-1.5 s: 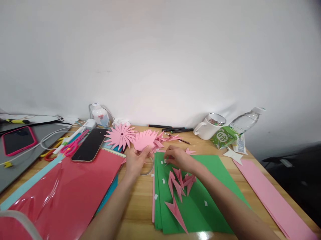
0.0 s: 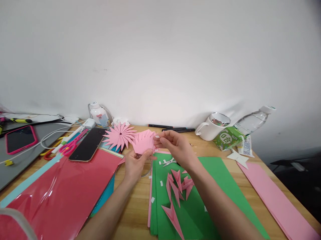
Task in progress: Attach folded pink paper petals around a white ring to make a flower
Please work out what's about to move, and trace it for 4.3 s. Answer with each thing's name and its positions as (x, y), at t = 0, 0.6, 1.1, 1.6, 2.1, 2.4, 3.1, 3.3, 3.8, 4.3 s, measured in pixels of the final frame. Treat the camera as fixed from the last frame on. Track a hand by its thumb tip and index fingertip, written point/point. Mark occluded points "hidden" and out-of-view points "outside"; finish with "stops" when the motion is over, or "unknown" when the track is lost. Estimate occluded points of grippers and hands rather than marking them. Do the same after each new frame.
small white tape piece: (157, 137) (158, 140) (156, 146) hidden hidden hidden hidden hidden hidden hidden
left hand: (153, 150)/(150, 149) (154, 151)/(152, 148) (155, 151)/(152, 149) (155, 152)/(153, 150) (156, 153)/(154, 152) (156, 154)/(155, 154) (153, 152)/(150, 149) (151, 149)/(148, 148) (149, 148)/(147, 149) (153, 153)/(152, 152)
right hand: (159, 138)/(159, 140) (157, 144)/(159, 142) (158, 147)/(158, 151) (158, 146)/(157, 149) (158, 147)/(158, 153) (159, 148)/(161, 154) (155, 147)/(150, 147) (152, 147)/(145, 146) (153, 149)/(144, 138) (153, 146)/(158, 144)

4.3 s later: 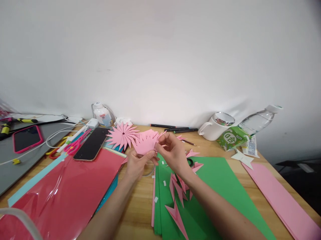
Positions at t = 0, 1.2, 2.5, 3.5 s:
left hand: (157, 152)/(155, 152) (154, 149)/(151, 147) (158, 152)/(155, 154) (158, 153)/(156, 155)
right hand: (157, 145)/(161, 144) (155, 146)/(152, 145) (156, 150)/(160, 147) (158, 147)/(162, 145)

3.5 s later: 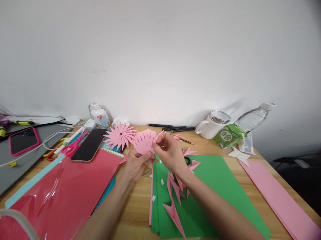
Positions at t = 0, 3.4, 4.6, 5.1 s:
pink folded paper petal fan: (144, 144) (133, 161) (135, 165) (133, 162)
right hand: (154, 146)/(158, 145) (148, 161)/(141, 160) (153, 154)/(149, 159) (155, 153)/(149, 158)

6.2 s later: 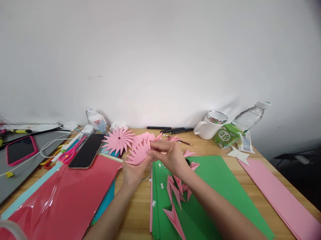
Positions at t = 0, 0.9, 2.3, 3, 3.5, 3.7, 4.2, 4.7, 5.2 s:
pink folded paper petal fan: (139, 153) (144, 149) (144, 142) (154, 147) (153, 148) (150, 147) (149, 151) (148, 150) (147, 147)
left hand: (152, 155)/(147, 148) (156, 158)/(139, 138) (145, 154)/(143, 152) (155, 157)/(152, 157) (150, 152)/(148, 159) (148, 151)/(144, 157) (145, 154)/(148, 148) (144, 155)/(152, 150) (140, 153)/(144, 148)
right hand: (148, 151)/(157, 159) (148, 154)/(158, 157) (144, 155)/(147, 147) (150, 150)/(152, 135) (151, 150)/(154, 138) (152, 147)/(157, 136) (155, 151)/(153, 149) (156, 148)/(154, 147) (170, 163)/(166, 163)

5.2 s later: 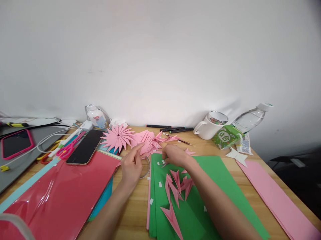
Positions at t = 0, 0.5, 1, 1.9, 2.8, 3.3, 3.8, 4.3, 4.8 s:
left hand: (139, 151)/(144, 146) (139, 152)/(146, 147) (139, 152)/(146, 147) (140, 153)/(147, 147) (141, 156)/(151, 151) (141, 158)/(153, 151) (142, 157)/(154, 152) stops
right hand: (169, 162)/(165, 161) (167, 162)/(166, 164) (170, 162)/(168, 165) (168, 161)/(165, 166) (154, 145)/(153, 148) (157, 144)/(154, 146) (156, 145)/(156, 149) stops

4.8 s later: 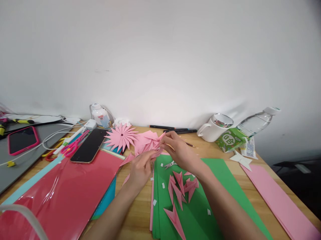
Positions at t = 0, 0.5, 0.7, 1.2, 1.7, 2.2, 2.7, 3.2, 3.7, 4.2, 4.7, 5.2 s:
left hand: (148, 156)/(159, 153) (148, 157)/(160, 153) (147, 157)/(158, 152) (148, 156)/(158, 152) (149, 155)/(158, 152) (149, 154)/(157, 152) (151, 155)/(159, 152) (153, 155)/(157, 150) (154, 152)/(156, 144) (152, 152)/(155, 144) (152, 155)/(160, 148) (149, 157)/(161, 151)
right hand: (163, 145)/(160, 149) (163, 144)/(160, 149) (166, 146)/(162, 151) (165, 146)/(161, 148) (164, 147)/(159, 151) (162, 147)/(157, 148) (161, 149)/(158, 141) (163, 151)/(160, 141) (160, 151)/(157, 134) (161, 149)/(164, 139) (162, 149)/(161, 147) (165, 148)/(162, 150)

